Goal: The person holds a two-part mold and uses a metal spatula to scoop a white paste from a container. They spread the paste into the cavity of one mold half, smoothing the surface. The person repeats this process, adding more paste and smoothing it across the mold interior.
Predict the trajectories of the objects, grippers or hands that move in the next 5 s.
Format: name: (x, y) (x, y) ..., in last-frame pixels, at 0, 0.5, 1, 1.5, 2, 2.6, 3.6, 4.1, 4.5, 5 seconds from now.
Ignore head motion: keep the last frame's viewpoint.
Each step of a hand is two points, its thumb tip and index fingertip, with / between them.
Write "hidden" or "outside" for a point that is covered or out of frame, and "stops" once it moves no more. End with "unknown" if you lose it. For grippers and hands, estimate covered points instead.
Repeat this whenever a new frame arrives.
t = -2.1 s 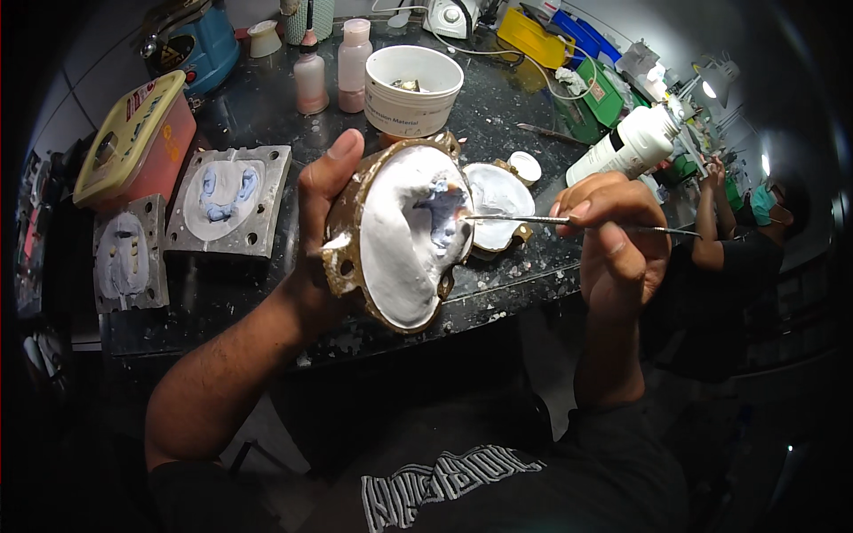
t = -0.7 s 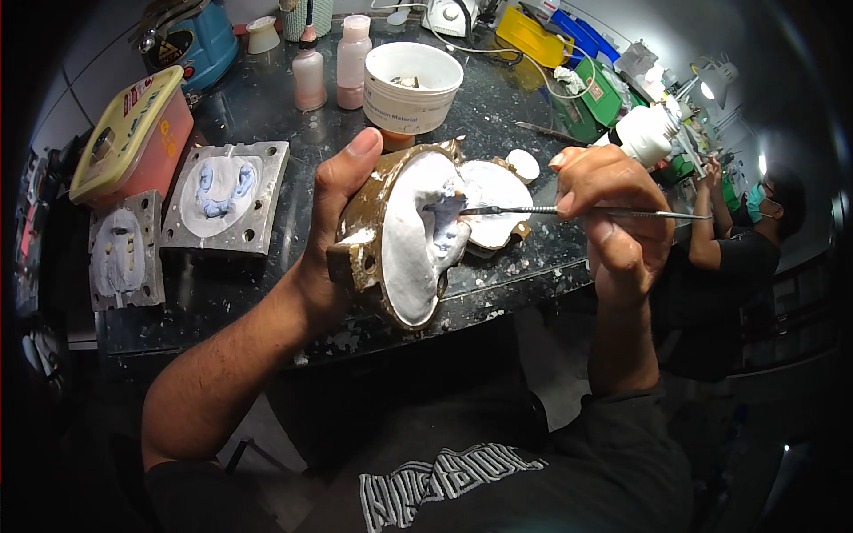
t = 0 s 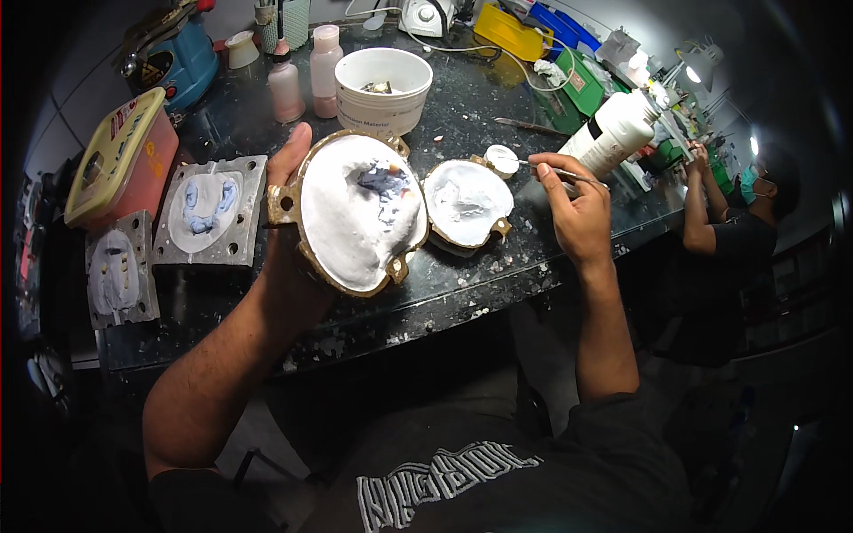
brass mold half with white plaster and deep tooth cavity: (357, 212) (362, 221) (374, 229) (372, 228) (373, 235) (375, 232) (355, 211) (355, 191) (354, 184) (358, 189)
thin double-ended metal spatula: (557, 171) (594, 187) (550, 211) (552, 219) (552, 218) (636, 463) (630, 408) (598, 225) (566, 162) (559, 151)
left hand: (283, 128)/(387, 145) (293, 125)/(394, 147) (312, 124)/(412, 157) (313, 124)/(411, 159) (311, 130)/(416, 162) (305, 129)/(417, 163) (298, 120)/(399, 152) (284, 123)/(388, 132) (295, 138)/(360, 119) (286, 135)/(385, 127)
right hand: (545, 168)/(538, 163) (587, 184)/(571, 167) (557, 232)/(534, 203) (557, 242)/(534, 212) (564, 244)/(541, 212) unknown

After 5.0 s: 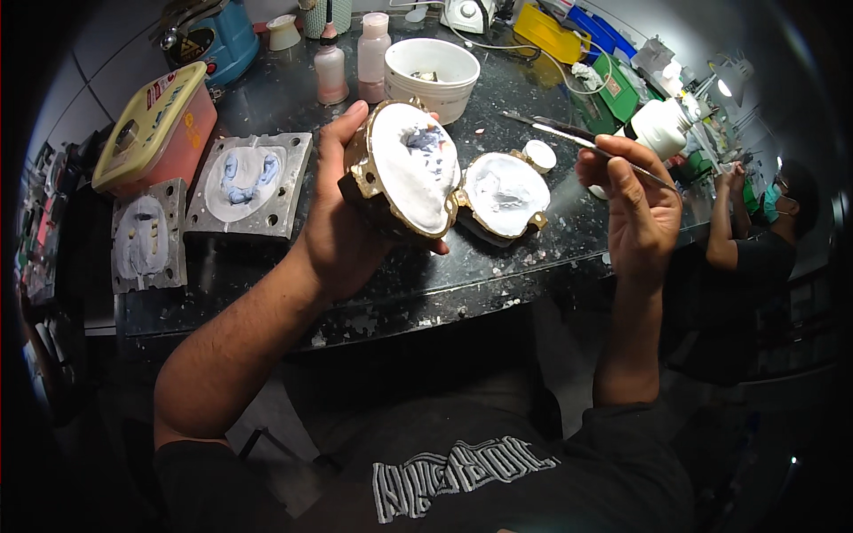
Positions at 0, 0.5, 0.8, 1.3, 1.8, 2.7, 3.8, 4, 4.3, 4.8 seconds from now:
brass mold half with white plaster and deep tooth cavity: (407, 171) (411, 171) (410, 173) (414, 175) (376, 163) (341, 174) (339, 202) (352, 186) (383, 154) (333, 254)
thin double-ended metal spatula: (600, 151) (559, 125) (565, 127) (581, 125) (620, 189) (602, 219) (602, 219) (600, 217) (608, 209) (533, 285)
left hand: (340, 111)/(435, 113) (351, 105)/(435, 116) (353, 105)/(442, 119) (349, 104)/(446, 128) (410, 189)/(476, 155) (382, 142)/(468, 177) (312, 105)/(441, 230) (346, 113)/(487, 174) (319, 72)/(465, 78) (233, 269)/(304, 158)
right hand: (629, 164)/(600, 139) (580, 121)/(553, 107) (584, 121)/(556, 111) (620, 117)/(587, 108) (664, 193)/(638, 181) (639, 210)/(619, 209) (640, 210)/(618, 210) (639, 209)/(616, 207) (649, 209)/(617, 201) (550, 282)/(524, 255)

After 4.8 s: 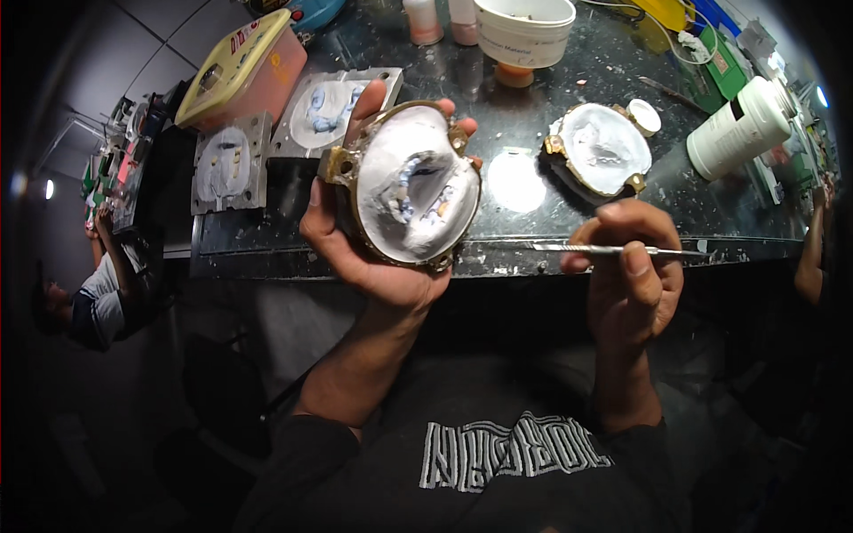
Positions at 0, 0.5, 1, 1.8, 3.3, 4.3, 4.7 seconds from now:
thin double-ended metal spatula: (616, 249) (573, 222) (563, 216) (563, 224) (563, 204) (563, 200) (560, 198)
left hand: (301, 190)/(384, 89) (283, 207)/(375, 92) (285, 206)/(379, 95) (282, 218)/(372, 96) (285, 218)/(373, 96) unknown
right hand: (634, 249)/(611, 213) (546, 233)/(540, 205) (544, 226)/(531, 195) (538, 242)/(530, 210) (556, 213)/(534, 186) (542, 214)/(523, 186) (538, 210)/(520, 191)

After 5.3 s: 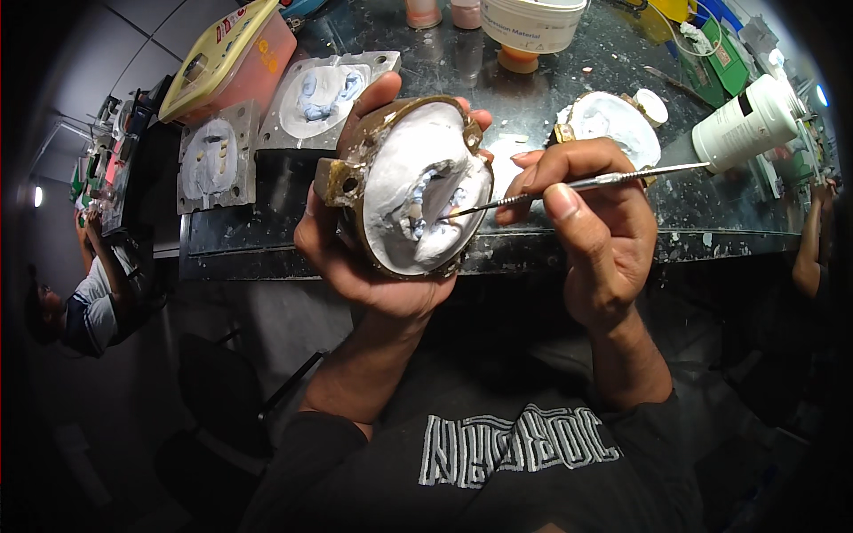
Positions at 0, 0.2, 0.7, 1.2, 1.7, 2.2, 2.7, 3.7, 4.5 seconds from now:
thin double-ended metal spatula: (576, 187) (574, 185) (575, 187) (574, 186) (571, 182) (571, 178) (566, 182) (568, 177) (564, 171)
right hand: (561, 195)/(542, 172) (556, 199)/(538, 176) (556, 200)/(537, 177) (563, 198)/(535, 174) (559, 196)/(534, 175) (574, 181)/(550, 164) (554, 193)/(530, 172) (562, 179)/(543, 165) (571, 164)/(546, 157)

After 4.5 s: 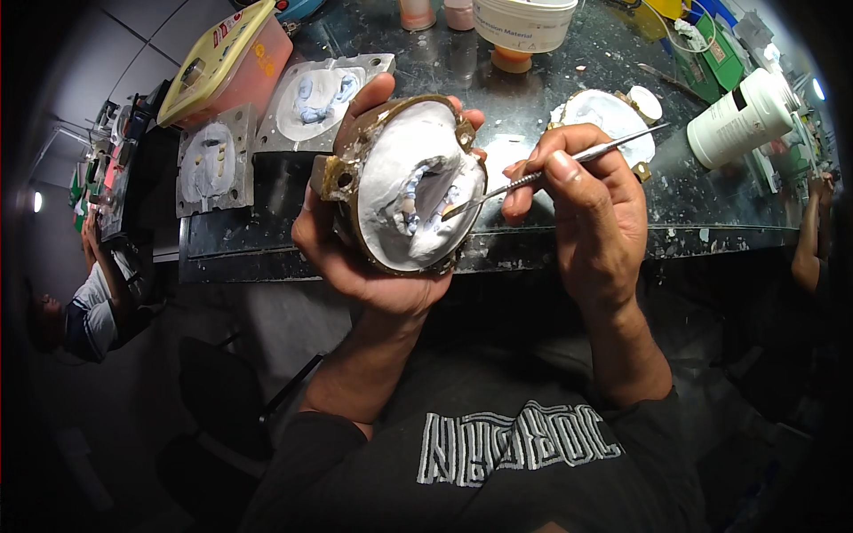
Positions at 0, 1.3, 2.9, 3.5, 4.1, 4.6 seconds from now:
brass mold half with white plaster and deep tooth cavity: hidden (393, 158) (445, 165) (447, 170) stops
thin double-ended metal spatula: (557, 168) (465, 309) (613, 35) hidden hidden (629, 58)
white plastic tub: (524, 20) (524, 20) (524, 20) (519, 4) (581, 22) (591, 13)
small orange mixing cup: (510, 60) (510, 60) (510, 60) (510, 60) (510, 60) (515, 43)
right hand: (564, 161)/(539, 155) (493, 330)/(476, 315) (620, 50)/(620, 42) (496, 25)/outside (555, 26)/outside (516, 70)/outside

